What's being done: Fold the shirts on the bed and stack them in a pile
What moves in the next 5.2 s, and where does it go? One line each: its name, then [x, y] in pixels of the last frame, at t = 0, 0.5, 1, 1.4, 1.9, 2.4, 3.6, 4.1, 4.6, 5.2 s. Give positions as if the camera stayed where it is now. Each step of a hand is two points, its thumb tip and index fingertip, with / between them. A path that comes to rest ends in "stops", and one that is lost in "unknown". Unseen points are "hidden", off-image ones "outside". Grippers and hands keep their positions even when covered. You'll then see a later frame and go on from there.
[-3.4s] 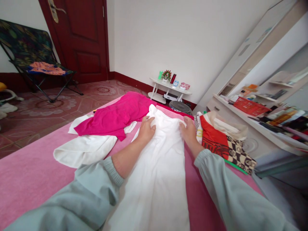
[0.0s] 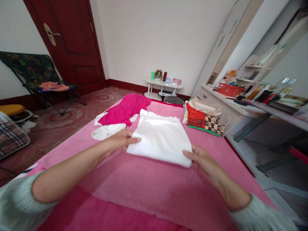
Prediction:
white T-shirt with blue print: [160, 138] [159, 142] [160, 142] [160, 143] [157, 149] [160, 149] [161, 146] [159, 147] [159, 147] [159, 143]
left hand: [144, 141]/[142, 145] [142, 127]/[139, 129] [146, 117]/[144, 119] [146, 118]/[145, 119] [146, 117]/[145, 117] [145, 116]/[145, 115] [153, 113]/[153, 114] [148, 123]/[149, 118] [148, 124]/[151, 120] [146, 120]/[149, 115]
right hand: [183, 152]/[177, 148] [146, 148]/[143, 140] [138, 161]/[133, 151] [138, 159]/[134, 148] [168, 130]/[165, 128] [175, 129]/[174, 128] [179, 122]/[177, 121] [176, 129]/[174, 127] [173, 132]/[172, 127] [172, 125]/[172, 121]

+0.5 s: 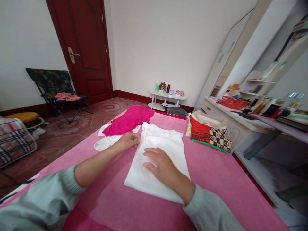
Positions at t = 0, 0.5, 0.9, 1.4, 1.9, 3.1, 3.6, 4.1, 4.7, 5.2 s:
white T-shirt with blue print: [160, 157] [162, 157] [161, 158] [158, 164] [161, 164] [162, 161] [161, 162] [161, 162] [161, 157] [160, 158]
left hand: [144, 140]/[140, 142] [148, 130]/[146, 132] [148, 131]/[147, 131] [148, 129]/[147, 129] [148, 129]/[147, 127] [155, 126]/[155, 127] [150, 136]/[151, 131] [150, 137]/[153, 133] [148, 132]/[151, 127] [148, 132]/[150, 127]
right hand: [146, 163]/[143, 155] [137, 177]/[133, 166] [138, 175]/[135, 163] [169, 144]/[166, 143] [178, 143]/[176, 142] [181, 136]/[179, 135] [178, 143]/[176, 141] [176, 146]/[175, 141] [174, 138]/[174, 134] [174, 138]/[174, 134]

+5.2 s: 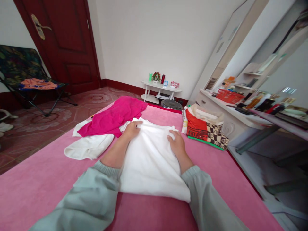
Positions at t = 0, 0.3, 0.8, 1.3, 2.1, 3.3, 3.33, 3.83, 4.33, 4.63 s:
white T-shirt with blue print: [152, 159] [152, 158] [154, 161] [155, 165] [153, 161] [151, 159] [151, 160] [151, 160] [152, 160] [152, 158]
left hand: [139, 129]/[142, 123] [142, 139]/[143, 126] [128, 189]/[133, 174] [132, 187]/[134, 187] [148, 198]/[159, 196] [141, 131]/[142, 127] [141, 131]/[142, 127] [139, 129]/[139, 125] [152, 141]/[150, 131] [142, 156]/[137, 140]
right hand: [169, 136]/[169, 131] [172, 143]/[172, 135] [191, 196]/[181, 183] [186, 195]/[182, 194] [192, 209]/[191, 209] [172, 139]/[170, 135] [172, 139]/[170, 135] [171, 138]/[172, 131] [166, 139]/[174, 133] [170, 145]/[176, 138]

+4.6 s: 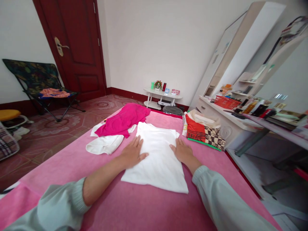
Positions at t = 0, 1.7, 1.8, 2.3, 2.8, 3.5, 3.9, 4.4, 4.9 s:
white T-shirt with blue print: [156, 156] [168, 167] [168, 168] [169, 167] [168, 165] [168, 163] [168, 166] [165, 173] [167, 169]
left hand: [148, 153]/[143, 140] outside/[217, 227] outside [152, 146]/[153, 145] [149, 129]/[147, 134] [153, 127]/[150, 129] [158, 132]/[160, 128] [171, 156]/[170, 145] [157, 156]/[159, 149]
right hand: [172, 145]/[177, 140] [194, 148]/[188, 146] [200, 153]/[195, 150] [155, 161]/[151, 161] [143, 197]/[142, 188] [146, 196]/[146, 193] [145, 186]/[144, 185] [194, 148]/[194, 144] [194, 150]/[193, 147]

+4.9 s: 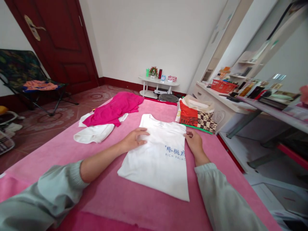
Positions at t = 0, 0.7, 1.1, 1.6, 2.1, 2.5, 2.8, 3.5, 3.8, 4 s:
white T-shirt with blue print: [159, 153] [162, 151] [165, 146] [190, 144] [205, 102] [198, 115] [197, 114] stops
left hand: [148, 141]/[150, 135] [143, 157]/[149, 147] [170, 168]/[177, 170] [161, 123]/[163, 129] [162, 132]/[164, 129] stops
right hand: [186, 134]/[185, 131] [176, 143]/[180, 137] [149, 137]/[158, 130] [181, 124]/[176, 123] [208, 88]/[209, 85] [202, 106]/[204, 105] unknown

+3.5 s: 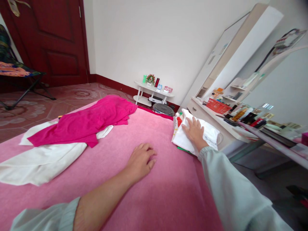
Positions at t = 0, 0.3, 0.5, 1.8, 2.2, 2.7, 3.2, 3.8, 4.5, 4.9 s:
magenta shirt: [89, 122] [89, 122] [89, 122] [89, 122] [89, 122] [89, 122] [95, 120] [126, 139] [150, 160] [151, 160]
left hand: [154, 160]/[158, 155] [155, 160]/[158, 156] [154, 160]/[158, 156] [154, 160]/[158, 155] [151, 174]/[153, 162] [150, 177]/[151, 164] [72, 139]/[70, 126] [160, 142]/[158, 144] [133, 161]/[137, 155] [129, 156]/[132, 155]
right hand: [184, 125]/[186, 120] [187, 128]/[188, 124] [209, 136]/[214, 134] [158, 158]/[162, 147] [158, 173]/[159, 161] [165, 169]/[159, 165] [163, 168]/[158, 165] [191, 167]/[176, 160] [186, 168]/[175, 163] [186, 169]/[177, 162]

